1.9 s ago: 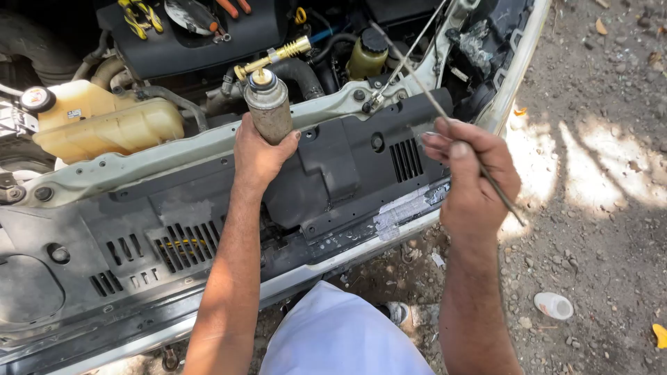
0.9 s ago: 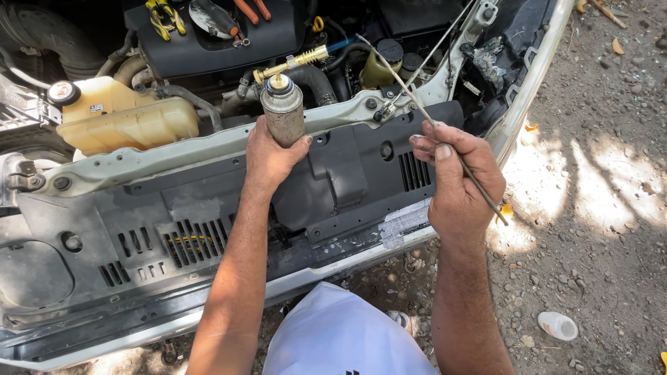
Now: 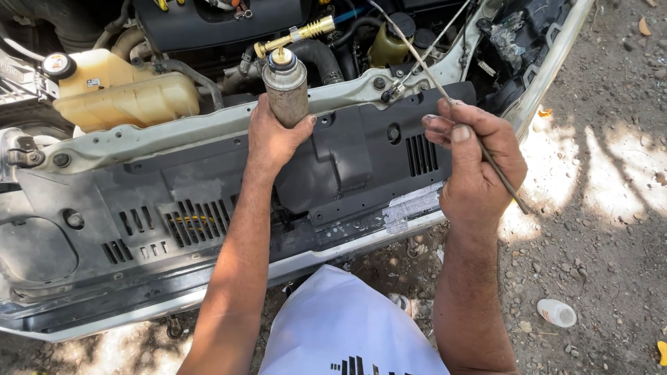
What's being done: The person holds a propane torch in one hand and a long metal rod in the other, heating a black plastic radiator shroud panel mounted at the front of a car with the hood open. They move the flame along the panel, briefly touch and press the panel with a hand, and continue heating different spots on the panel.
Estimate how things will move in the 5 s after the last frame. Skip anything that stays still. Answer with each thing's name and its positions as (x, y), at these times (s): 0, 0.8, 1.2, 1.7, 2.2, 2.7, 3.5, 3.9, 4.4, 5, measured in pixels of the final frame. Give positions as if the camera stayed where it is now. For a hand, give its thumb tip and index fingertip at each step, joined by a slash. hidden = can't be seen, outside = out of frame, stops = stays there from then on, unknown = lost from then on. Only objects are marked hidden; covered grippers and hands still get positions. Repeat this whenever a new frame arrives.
gas canister torch with brass nozzle: (287, 89) (287, 86) (286, 85) (285, 85) (286, 85) (286, 86) (286, 86) (286, 86) (270, 93) (257, 107)
long thin metal rod: (449, 102) (453, 106) (453, 105) (456, 108) (453, 105) (452, 105) (455, 104) (455, 104) (437, 193) (398, 200)
left hand: (314, 121)/(284, 96) (314, 121)/(283, 96) (313, 121)/(283, 97) (313, 120)/(283, 96) (314, 120)/(283, 96) (313, 120)/(284, 96) (314, 121)/(284, 96) (314, 121)/(282, 97) (295, 127)/(263, 105) (282, 132)/(246, 106)
right hand: (464, 126)/(460, 108) (466, 127)/(461, 110) (466, 126)/(460, 110) (466, 127)/(461, 110) (465, 127)/(460, 111) (465, 126)/(459, 110) (468, 125)/(461, 109) (468, 125)/(462, 106) (463, 201)/(453, 193) (406, 198)/(395, 199)

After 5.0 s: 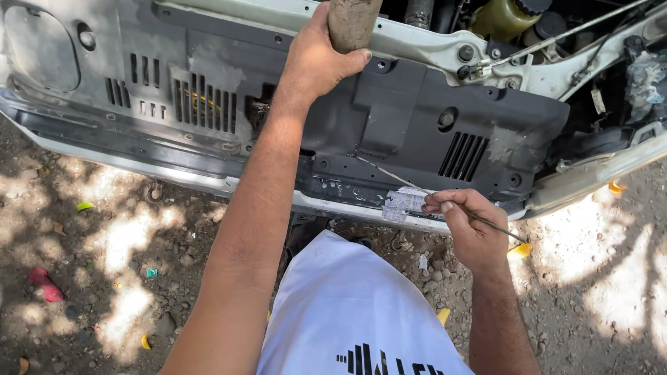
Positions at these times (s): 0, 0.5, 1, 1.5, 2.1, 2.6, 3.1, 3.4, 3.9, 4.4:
gas canister torch with brass nozzle: (354, 12) (354, 6) (354, 6) (353, 6) (352, 7) (355, 4) outside outside stops
long thin metal rod: (440, 200) (434, 191) (436, 189) (435, 190) (435, 188) (431, 184) (436, 182) (435, 181) (411, 177) (407, 179)
right hand: (449, 203)/(438, 197) (444, 195)/(431, 190) (446, 193)/(434, 188) (446, 194)/(434, 191) (447, 192)/(434, 189) (444, 187)/(430, 186) (447, 182)/(437, 180) (446, 183)/(433, 181) (423, 179)/(411, 177) (417, 179)/(407, 178)

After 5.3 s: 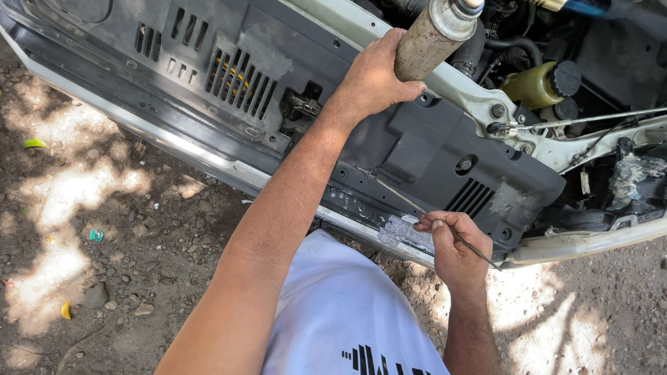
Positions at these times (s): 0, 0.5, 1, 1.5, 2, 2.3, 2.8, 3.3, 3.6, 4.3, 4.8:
right hand: (440, 220)/(430, 216) (442, 222)/(432, 218) (438, 221)/(428, 216) (438, 223)/(428, 219) (434, 224)/(425, 220) (438, 225)/(426, 221) (436, 227)/(426, 223) (435, 227)/(427, 223) (435, 227)/(426, 223) (433, 229)/(426, 225) (430, 231)/(424, 226)

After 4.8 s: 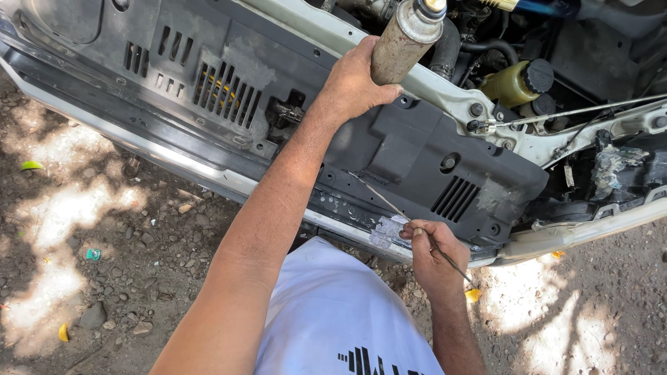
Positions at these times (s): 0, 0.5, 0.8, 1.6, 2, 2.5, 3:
long thin metal rod: (413, 224) (414, 224) (414, 225) (414, 226) (411, 226) (411, 226) (414, 239)
left hand: (398, 91)/(385, 43) (398, 91)/(385, 43) (398, 91)/(384, 44) (398, 92)/(385, 44) (397, 92)/(383, 44) (400, 89)/(387, 39) (409, 104)/(403, 60)
right hand: (419, 229)/(413, 225) (420, 229)/(412, 226) (419, 230)/(412, 227) (421, 234)/(413, 229) (419, 234)/(412, 230) (420, 235)/(412, 232) (420, 255)/(418, 247)

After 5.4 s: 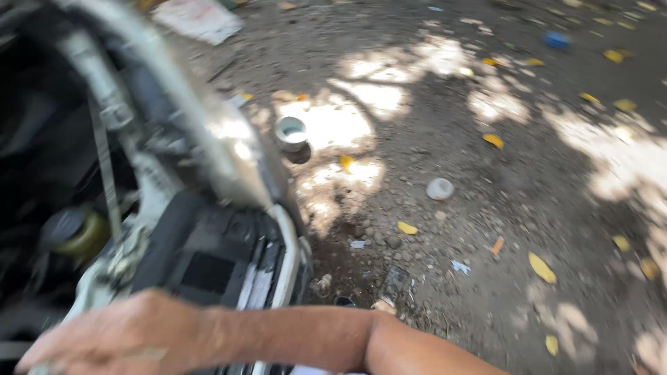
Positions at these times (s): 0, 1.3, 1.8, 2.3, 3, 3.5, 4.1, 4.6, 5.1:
long thin metal rod: hidden (28, 365) (19, 367) (24, 366) (24, 364) (22, 366) (21, 369) (36, 364) (224, 351)
left hand: (89, 359)/(70, 361) outside outside outside outside outside outside outside outside
right hand: (79, 359)/(43, 353) (53, 353)/(41, 363) (49, 355)/(36, 365) (53, 353)/(30, 363) (50, 353)/(27, 363) (49, 355)/(24, 364) (51, 356)/(29, 365) (68, 348)/(45, 364) (231, 341)/(224, 353)

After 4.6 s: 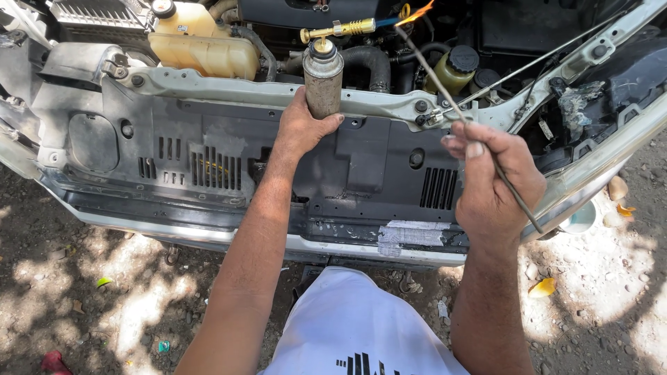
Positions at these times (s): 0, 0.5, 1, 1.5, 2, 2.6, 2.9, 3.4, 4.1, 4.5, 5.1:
long thin metal rod: (468, 124) (409, 232) (403, 229) stops
right hand: (481, 143)/(470, 132) (420, 237)/(408, 232) (411, 233)/(399, 229) stops

